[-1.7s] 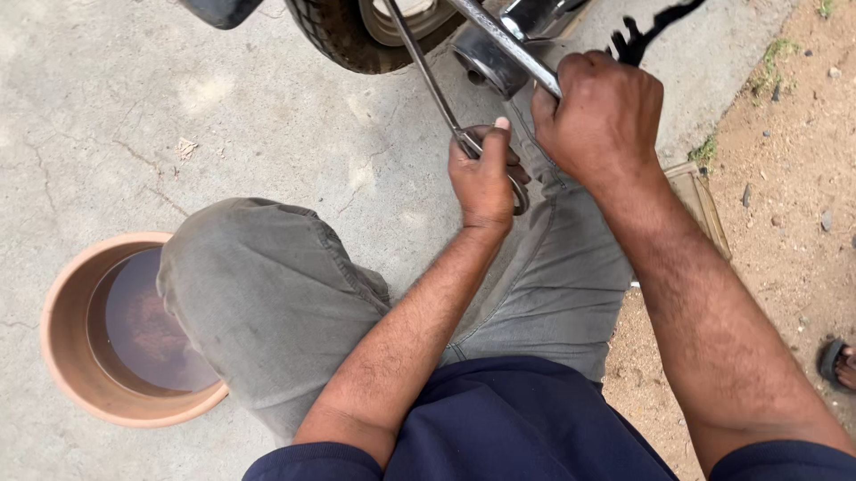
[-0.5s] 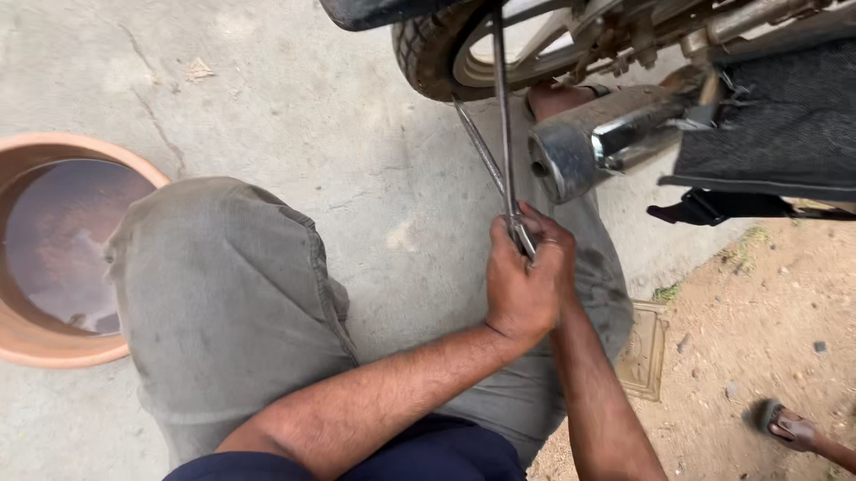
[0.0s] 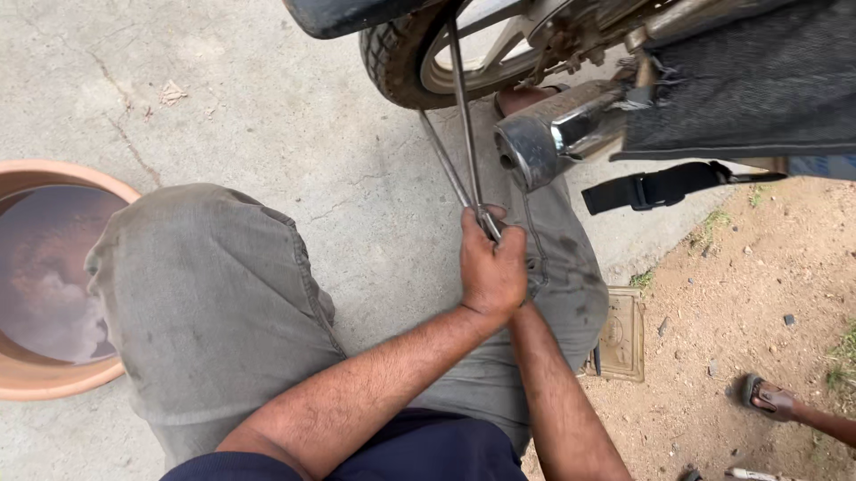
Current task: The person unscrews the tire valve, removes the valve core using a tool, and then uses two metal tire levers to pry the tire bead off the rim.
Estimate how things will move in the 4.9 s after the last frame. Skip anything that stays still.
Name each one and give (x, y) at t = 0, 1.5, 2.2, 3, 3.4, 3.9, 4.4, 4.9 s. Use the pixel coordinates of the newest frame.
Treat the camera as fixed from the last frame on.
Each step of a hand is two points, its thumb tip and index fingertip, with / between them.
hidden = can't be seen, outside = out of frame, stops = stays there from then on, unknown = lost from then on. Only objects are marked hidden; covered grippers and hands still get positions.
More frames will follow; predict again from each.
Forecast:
metal tire lever with loop handle: (468, 140) (438, 174) (437, 168) (422, 171) (432, 174) (507, 139) (591, 130) (564, 131)
straight flat steel tire lever: (452, 174) (568, 190) (635, 233) (608, 107) (532, 275) (511, 211) (537, 201) (525, 203)
motorcycle rear wheel with tire: (481, 33) outside (472, 2) (456, 18) (473, 31) (511, 25) (473, 93) (473, 93)
left hand: (515, 234)/(505, 221) (445, 204)/(460, 230) (442, 194)/(455, 217) (435, 196)/(448, 222) (437, 205)/(451, 231) (565, 226)/(537, 212) (672, 208)/(581, 143) (634, 221)/(563, 151)
right hand: (486, 235)/(483, 223) (620, 297)/(631, 266) (681, 376)/(694, 341) (637, 224)/(658, 190) (578, 332)/(573, 311) (544, 260)/(538, 243) (556, 237)/(552, 230) (541, 243)/(534, 235)

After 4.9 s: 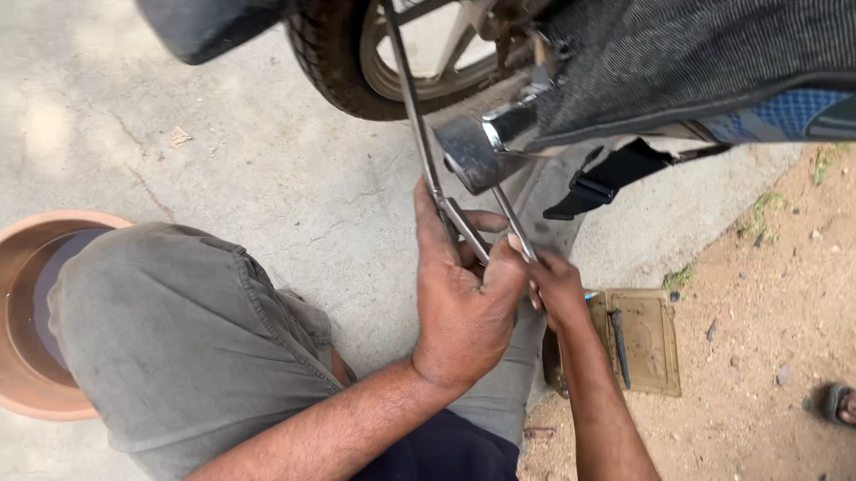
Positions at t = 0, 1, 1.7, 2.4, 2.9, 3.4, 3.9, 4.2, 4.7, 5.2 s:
metal tire lever with loop handle: (423, 147) (460, 143) (462, 151) (503, 178) (436, 159) (434, 163) (436, 165) (426, 168) (455, 162) (463, 141)
straight flat steel tire lever: (508, 214) (564, 167) (542, 177) (552, 166) (556, 161) (552, 160) (554, 166) (546, 160) (533, 149) (505, 123)
left hand: (509, 244)/(441, 167) (548, 228)/(448, 151) (540, 210)/(488, 155) (560, 217)/(526, 155) (477, 221)/(428, 157) (457, 213)/(450, 192) (465, 210)/(457, 191) (458, 206)/(448, 187) (490, 195)/(476, 183) (506, 180)/(502, 181)
right hand: (526, 257)/(523, 248) (599, 205)/(558, 220) (553, 133)/(506, 158) (565, 169)/(574, 191) (555, 172)/(570, 179) (553, 173)/(569, 198) (558, 179)/(574, 196) (536, 167)/(554, 172) (533, 175)/(556, 190) (515, 211)/(540, 143)

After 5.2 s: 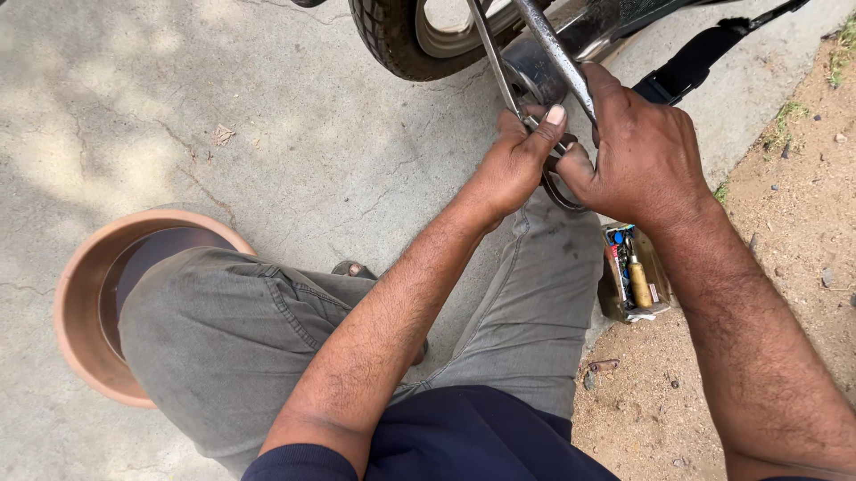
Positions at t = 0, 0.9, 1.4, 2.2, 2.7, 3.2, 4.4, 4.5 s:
metal tire lever with loop handle: (500, 77) (512, 85) (498, 142) (493, 87) (509, 91) (509, 87) (472, 107) (474, 104)
straight flat steel tire lever: (551, 47) (557, 41) (529, 82) (545, 52) (559, 60) (616, 20) (583, 66) (593, 69)
left hand: (557, 110)/(545, 113) (190, 367)/(194, 394) (316, 368)/(323, 385) (179, 296)/(178, 296) (560, 140)/(565, 121) (559, 129)/(562, 123) (510, 132)/(507, 138) (511, 129)/(508, 138)
right hand: (573, 142)/(594, 61) (583, 139)/(609, 64) (546, 228)/(578, 138) (570, 162)/(592, 90) (583, 157)/(601, 77) (606, 94)/(635, 53) (592, 85)/(610, 84) (593, 84)/(612, 85)

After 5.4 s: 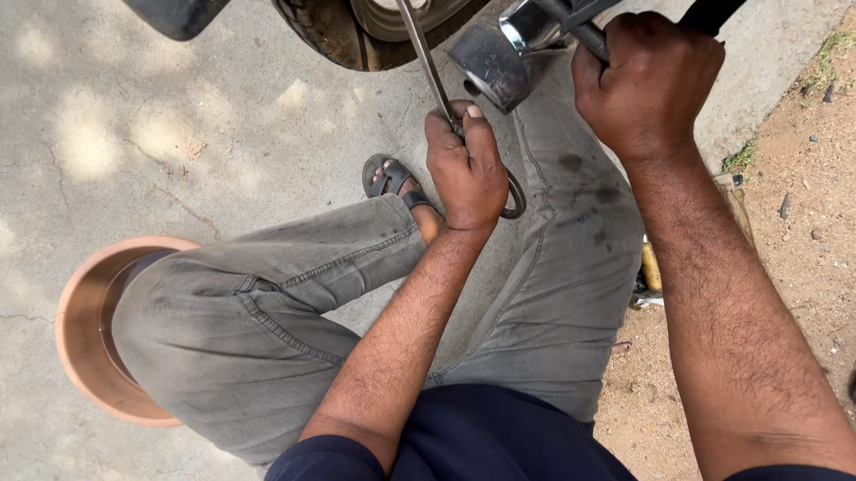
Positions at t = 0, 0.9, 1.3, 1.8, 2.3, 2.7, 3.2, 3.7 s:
metal tire lever with loop handle: (435, 83) (414, 71) (403, 84) (402, 74) (397, 54) (412, 107) (414, 79) (417, 62)
straight flat steel tire lever: (575, 24) outside outside outside outside outside outside outside
left hand: (473, 110)/(474, 112) (461, 124)/(459, 117) (449, 137)/(447, 129) (454, 119)/(415, 86) (446, 121)/(428, 91) (513, 175)/(504, 167) (520, 138)/(495, 118) (486, 79)/(512, 61)
right hand: (602, 46)/(617, 61) (601, 35)/(607, 47) (576, 29)/(596, 18) (577, 10)/outside outside outside outside outside

